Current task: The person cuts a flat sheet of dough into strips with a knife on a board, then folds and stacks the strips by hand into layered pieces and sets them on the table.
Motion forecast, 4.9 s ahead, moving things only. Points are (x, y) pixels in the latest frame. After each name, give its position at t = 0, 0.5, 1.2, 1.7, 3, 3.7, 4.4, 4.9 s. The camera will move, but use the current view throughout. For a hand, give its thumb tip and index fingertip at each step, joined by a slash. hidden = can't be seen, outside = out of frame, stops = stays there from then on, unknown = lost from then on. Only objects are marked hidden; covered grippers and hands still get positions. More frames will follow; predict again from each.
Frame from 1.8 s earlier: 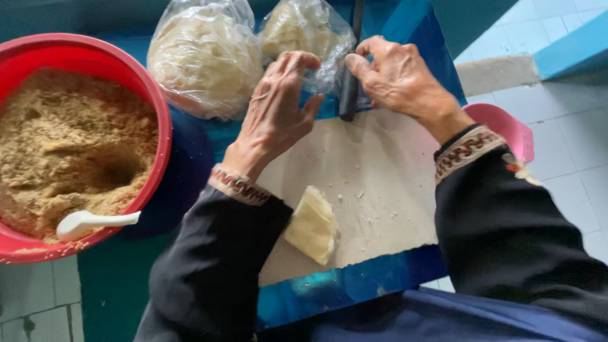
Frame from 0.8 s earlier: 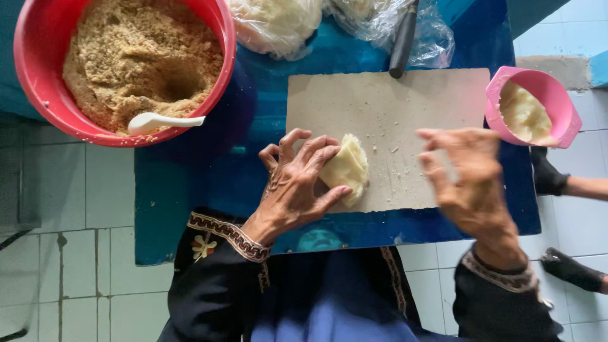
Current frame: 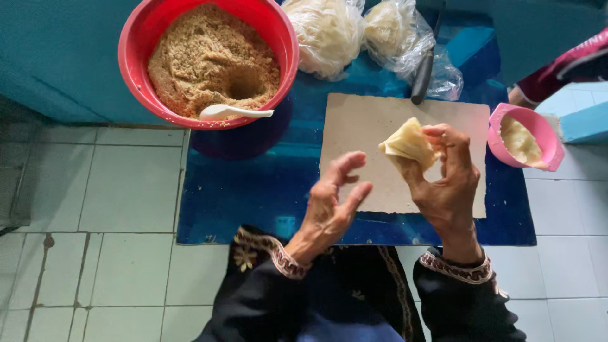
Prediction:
stack of pale dough sheets: (409, 144) (367, 180) (380, 151) (378, 150) (381, 155) stops
left hand: (371, 189)/(360, 151) (343, 174)/(363, 163) (371, 144)/(382, 133) (368, 155)/(381, 132) (373, 158)/(387, 137) (378, 166)/(389, 133) stops
right hand: (399, 157)/(430, 132) (368, 208)/(381, 183) (402, 143)/(393, 145) (397, 154)/(395, 143) (402, 168)/(401, 162) (392, 167)/(395, 156) (397, 158)/(398, 150) (398, 164)/(398, 157)

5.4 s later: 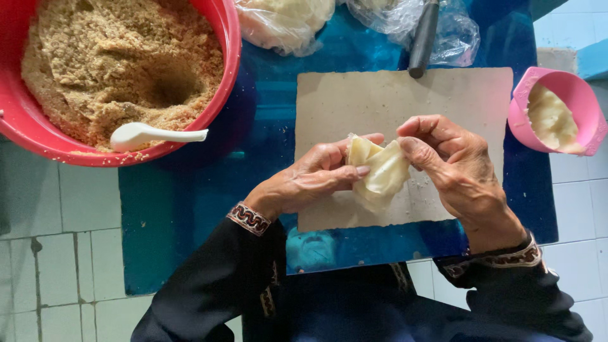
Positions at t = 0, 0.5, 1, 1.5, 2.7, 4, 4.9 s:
stack of pale dough sheets: (371, 167) (371, 167) (350, 128) (329, 105) (307, 98) (356, 117) (355, 130)
thin dough sheet: (389, 167) (417, 156) (423, 136) (374, 156) (363, 91) (372, 87) (372, 87)
left hand: (369, 172)/(386, 142) (361, 149)/(381, 134) (331, 117)/(348, 92) (302, 100)/(316, 76) (278, 94)/(285, 65) (353, 135)/(347, 84) (346, 129)/(352, 90)
right hand: (406, 143)/(400, 134) (438, 161)/(438, 134) (428, 152)/(432, 124) (396, 175)/(387, 169) (380, 112)/(375, 107) (364, 148)/(373, 133) (427, 107)/(410, 104)

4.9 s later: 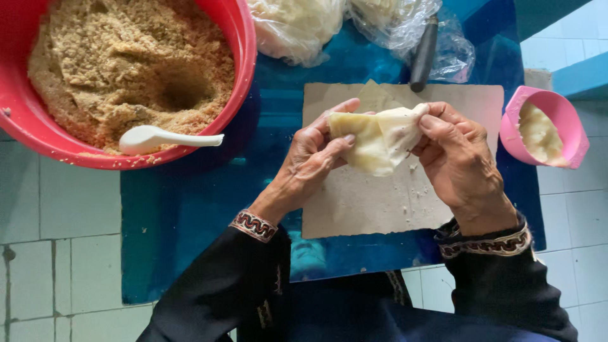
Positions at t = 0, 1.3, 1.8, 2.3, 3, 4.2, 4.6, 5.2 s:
stack of pale dough sheets: (361, 140) (353, 130) (354, 129) (355, 130) (348, 123) (348, 122) (345, 119) (319, 103)
thin dough sheet: (401, 128) (408, 189) (387, 216) (383, 223) (364, 172) (383, 168) (380, 173) (382, 80)
left hand: (354, 138)/(358, 101) (342, 126)/(346, 93) (342, 128)/(346, 94) (343, 128)/(346, 94) (333, 121)/(338, 92) (333, 118)/(339, 90) (329, 117)/(333, 87) (305, 105)/(303, 73)
right hand: (431, 120)/(415, 116) (424, 196)/(419, 188) (390, 246)/(390, 239) (393, 214)/(379, 208) (391, 186)/(392, 176) (382, 181)/(385, 145) (401, 173)/(406, 162) (397, 92)/(404, 82)

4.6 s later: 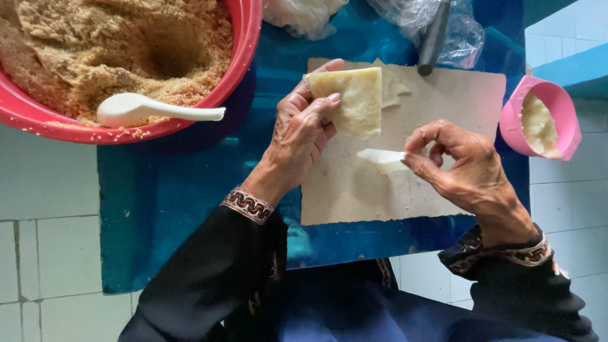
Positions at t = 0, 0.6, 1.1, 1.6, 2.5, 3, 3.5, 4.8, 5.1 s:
stack of pale dough sheets: (351, 99) (325, 80) (327, 82) (329, 83) (328, 83) (327, 83) (338, 85) (363, 102) (367, 105)
thin dough sheet: (384, 159) (403, 55) (380, 94) (372, 96) (384, 91) (386, 93) (399, 89) stops
left hand: (336, 96)/(340, 63) (310, 81)/(308, 45) (314, 81)/(312, 45) (315, 82)/(314, 49) (314, 82)/(314, 47) (312, 80)/(311, 47) (314, 83)/(319, 49) (336, 88)/(368, 91) (346, 95)/(370, 99)
right hand: (406, 159)/(411, 148) (410, 72)/(419, 61) (397, 116)/(396, 109) (381, 86)/(382, 85) (388, 120)/(390, 117) (390, 74)/(392, 71) (401, 75)/(397, 61) (384, 143)/(393, 122) (384, 129)/(389, 120)

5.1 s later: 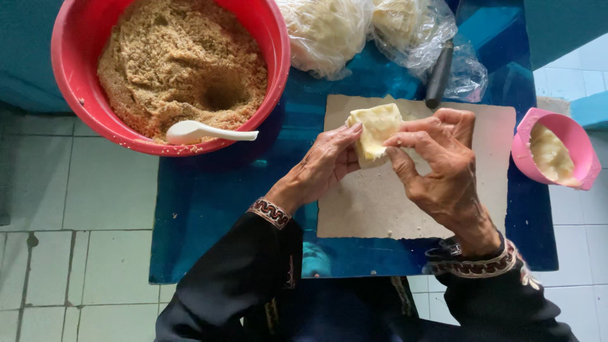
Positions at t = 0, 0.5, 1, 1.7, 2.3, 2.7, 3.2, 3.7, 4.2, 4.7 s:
stack of pale dough sheets: (375, 132) (377, 133) (377, 138) (380, 146) (352, 112) (347, 109) (358, 113) (368, 127) (374, 129) (378, 128)
thin dough sheet: hidden hidden hidden (421, 122) (440, 95) (391, 122) (395, 128) stops
left hand: (357, 124)/(380, 128) (378, 155)/(389, 132) (377, 156)/(389, 135) (368, 162)/(387, 144) (348, 118)/(358, 104) (345, 116)/(354, 102) (357, 139)/(365, 108) (367, 158)/(378, 124) (375, 155)/(385, 130) (379, 159)/(385, 125)
right hand: (389, 151)/(392, 143) (384, 144)/(390, 134) (389, 134)/(391, 126) (440, 114)/(432, 104) (443, 93)/(449, 87) (399, 135)/(401, 129) (395, 132)/(400, 122) (376, 152)/(377, 135) (389, 149)/(383, 139) (387, 152)/(391, 146)

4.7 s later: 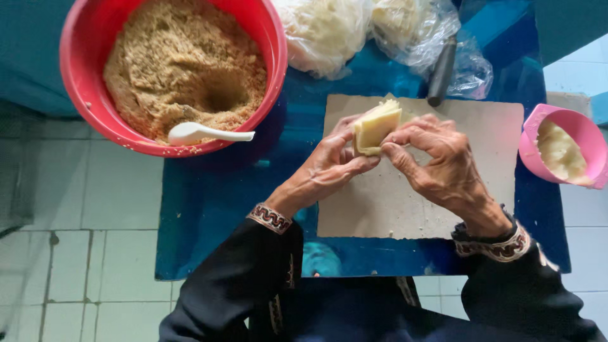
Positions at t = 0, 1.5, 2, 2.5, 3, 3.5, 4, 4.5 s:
stack of pale dough sheets: (376, 127) (405, 182) (390, 180) (365, 171) (345, 165) (348, 164) stops
thin dough sheet: hidden hidden (412, 185) (435, 154) (396, 130) (399, 133) (399, 134) (396, 137)
left hand: (378, 158)/(384, 124) (405, 209)/(401, 175) (396, 194)/(391, 164) (361, 176)/(361, 156) (343, 168)/(343, 149) stops
right hand: (385, 151)/(389, 145) (426, 199)/(416, 200) (413, 202)/(414, 189) (469, 158)/(465, 148) (411, 121)/(415, 124) (409, 153)/(412, 151) (411, 154)/(420, 150) (401, 113)/(397, 112)

